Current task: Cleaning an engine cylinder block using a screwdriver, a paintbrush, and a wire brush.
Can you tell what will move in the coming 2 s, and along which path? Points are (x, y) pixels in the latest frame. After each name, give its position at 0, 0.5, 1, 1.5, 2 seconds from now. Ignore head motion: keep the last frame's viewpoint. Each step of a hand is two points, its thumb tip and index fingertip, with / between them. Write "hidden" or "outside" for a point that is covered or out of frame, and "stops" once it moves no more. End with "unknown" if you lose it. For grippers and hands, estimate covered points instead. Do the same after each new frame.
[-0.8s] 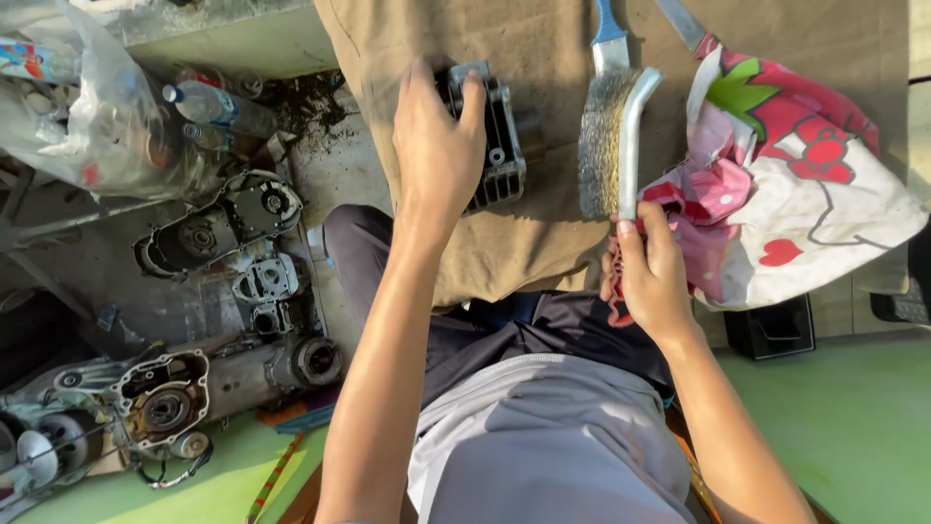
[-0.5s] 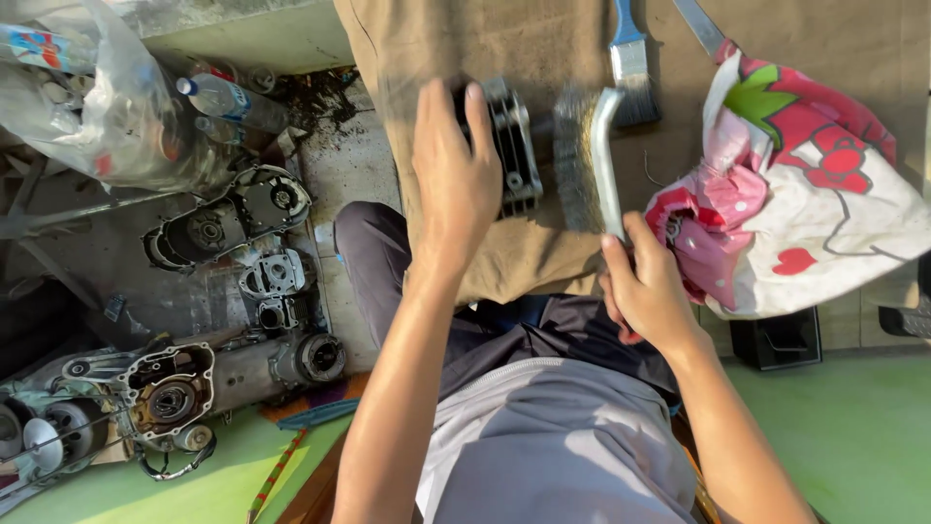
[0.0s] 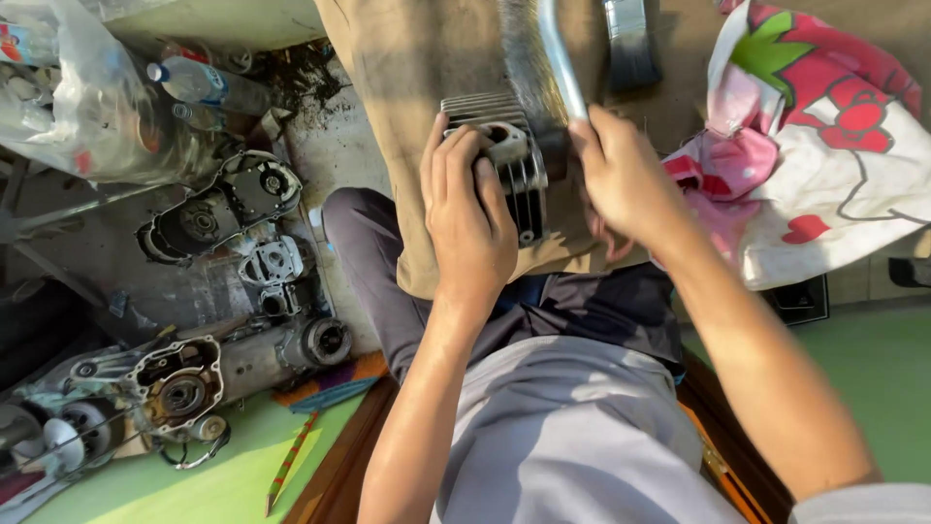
finned metal engine cylinder block: (502, 163) (496, 174) (482, 151) (472, 91) (467, 89)
wire brush with red handle: (564, 102) (656, 171) (634, 152) (575, 79) (547, 47)
left hand: (484, 161)/(490, 136) (498, 199)/(425, 172) (460, 144)/(428, 121) (430, 14)/(412, 37) (433, 5)/(410, 40)
right hand: (576, 132)/(574, 153) (651, 216)/(623, 233) (637, 194)/(618, 203) (576, 135)/(573, 153) (555, 89)/(548, 102)

